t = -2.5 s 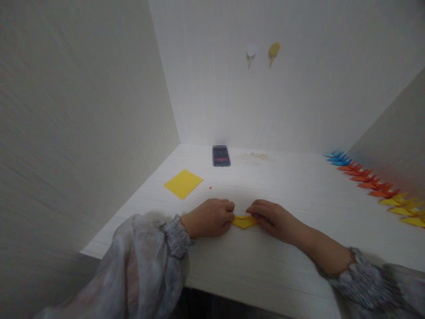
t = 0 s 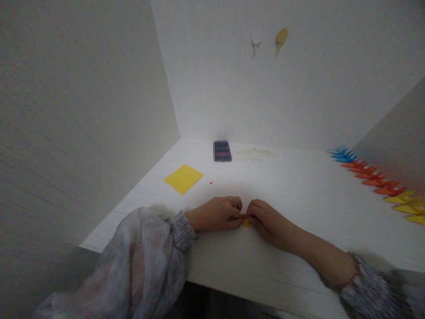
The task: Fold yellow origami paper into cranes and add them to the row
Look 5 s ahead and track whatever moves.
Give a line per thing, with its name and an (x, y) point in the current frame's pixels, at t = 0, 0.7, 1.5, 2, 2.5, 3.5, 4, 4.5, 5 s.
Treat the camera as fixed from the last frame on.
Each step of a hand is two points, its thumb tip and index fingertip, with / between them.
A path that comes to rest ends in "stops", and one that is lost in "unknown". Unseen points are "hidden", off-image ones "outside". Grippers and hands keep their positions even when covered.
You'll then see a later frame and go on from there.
right hand: (249, 216)/(248, 223) (248, 216)/(247, 222) (251, 216)/(251, 219) (250, 217)/(249, 220) (251, 218)/(250, 217) (251, 221)/(253, 225) (253, 221)/(252, 223) (253, 215)/(259, 221) (246, 219)/(253, 218)

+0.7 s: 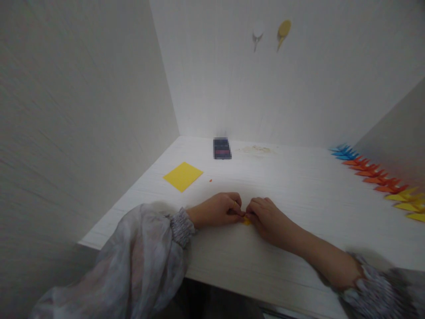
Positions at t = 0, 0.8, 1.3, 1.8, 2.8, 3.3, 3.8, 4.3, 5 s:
right hand: (248, 213)/(247, 218) (252, 213)/(251, 216) (250, 214)/(249, 217) (251, 215)/(250, 214) (251, 217)/(253, 221) (253, 218)/(252, 220) (253, 212)/(259, 218) (246, 216)/(253, 215) (246, 215)/(253, 215)

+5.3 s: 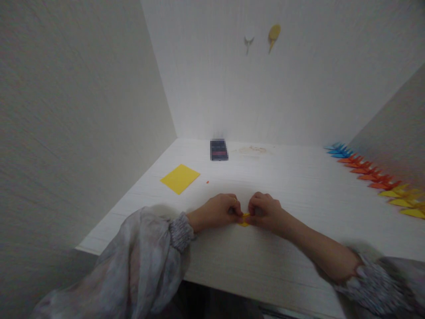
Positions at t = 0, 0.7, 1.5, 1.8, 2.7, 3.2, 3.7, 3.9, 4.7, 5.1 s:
folded yellow origami paper: (244, 221) (248, 220) (249, 220) (249, 220) (252, 203) (249, 206) (248, 219) (247, 221) (249, 225) (248, 224)
left hand: (244, 222)/(239, 219) (244, 221)/(244, 222) (245, 220)/(247, 221) (246, 234)/(247, 218) (248, 208)/(251, 204) (252, 211)/(249, 210) (248, 220)/(243, 220) (247, 222)/(247, 215) (247, 226)/(243, 217) (248, 225)/(241, 219)
right hand: (247, 219)/(251, 215) (260, 219)/(256, 218) (257, 218)/(254, 215) (254, 220)/(253, 215) (254, 206)/(249, 203) (252, 205)/(253, 208) (252, 216)/(250, 219) (251, 216)/(249, 221) (248, 215)/(247, 219) (248, 212)/(248, 219)

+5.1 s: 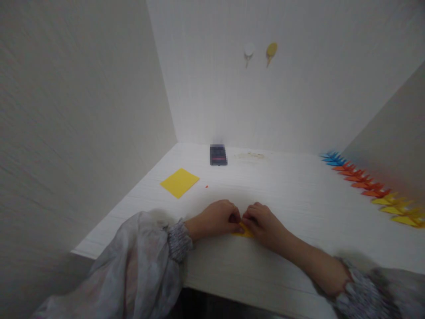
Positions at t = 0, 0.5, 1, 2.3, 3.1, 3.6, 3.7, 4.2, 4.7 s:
left hand: (244, 232)/(238, 226) (240, 226)/(240, 227) (236, 227)/(238, 228) (236, 233)/(236, 231) (235, 236)/(235, 230) (235, 237)/(236, 232) (234, 239)/(234, 234) (234, 238)/(230, 234) (235, 239)/(229, 235)
right hand: (244, 219)/(244, 226) (247, 226)/(246, 229) (248, 228)/(243, 232) (251, 233)/(250, 240) (249, 231)/(245, 235) (249, 232)/(245, 234) (248, 231)/(246, 234) (246, 231)/(246, 236) (250, 230)/(247, 234)

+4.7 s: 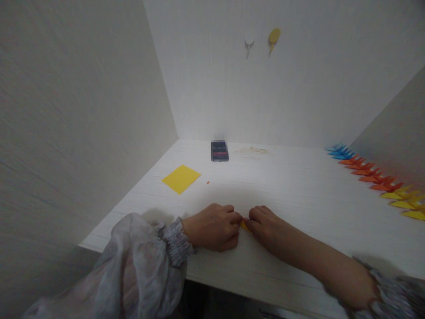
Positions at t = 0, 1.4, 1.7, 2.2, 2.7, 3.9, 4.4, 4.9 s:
folded yellow origami paper: (244, 225) (249, 226) (248, 225) (243, 223) (242, 222) (249, 226) (252, 222) (251, 215)
left hand: (237, 237)/(230, 233) (238, 233)/(236, 229) (237, 234)/(235, 231) (237, 231)/(234, 229) (239, 227)/(233, 225) (241, 231)/(243, 226) (246, 225)/(250, 214) (250, 223)/(250, 213)
right hand: (252, 227)/(249, 231) (262, 232)/(260, 238) (257, 228)/(246, 221) (251, 229)/(244, 228) (250, 228)/(246, 230) (256, 235)/(258, 236) (256, 227)/(251, 221) (256, 217)/(255, 218)

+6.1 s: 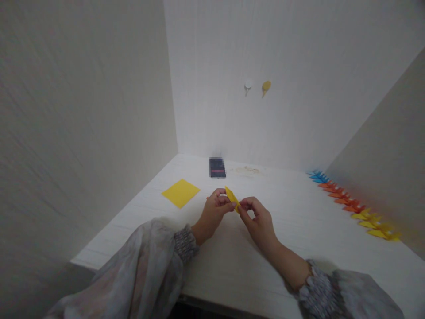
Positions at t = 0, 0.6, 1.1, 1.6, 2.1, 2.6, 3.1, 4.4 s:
folded yellow origami paper: (233, 198) (236, 198) (235, 197) (235, 198) (239, 200) (239, 201) (237, 205) (241, 205)
left hand: (238, 204)/(231, 194) (238, 204)/(233, 201) (238, 204)/(232, 202) (240, 207)/(234, 205) (240, 206)/(239, 204) (240, 209)/(240, 207) (240, 210)/(236, 204) (240, 206)/(241, 206)

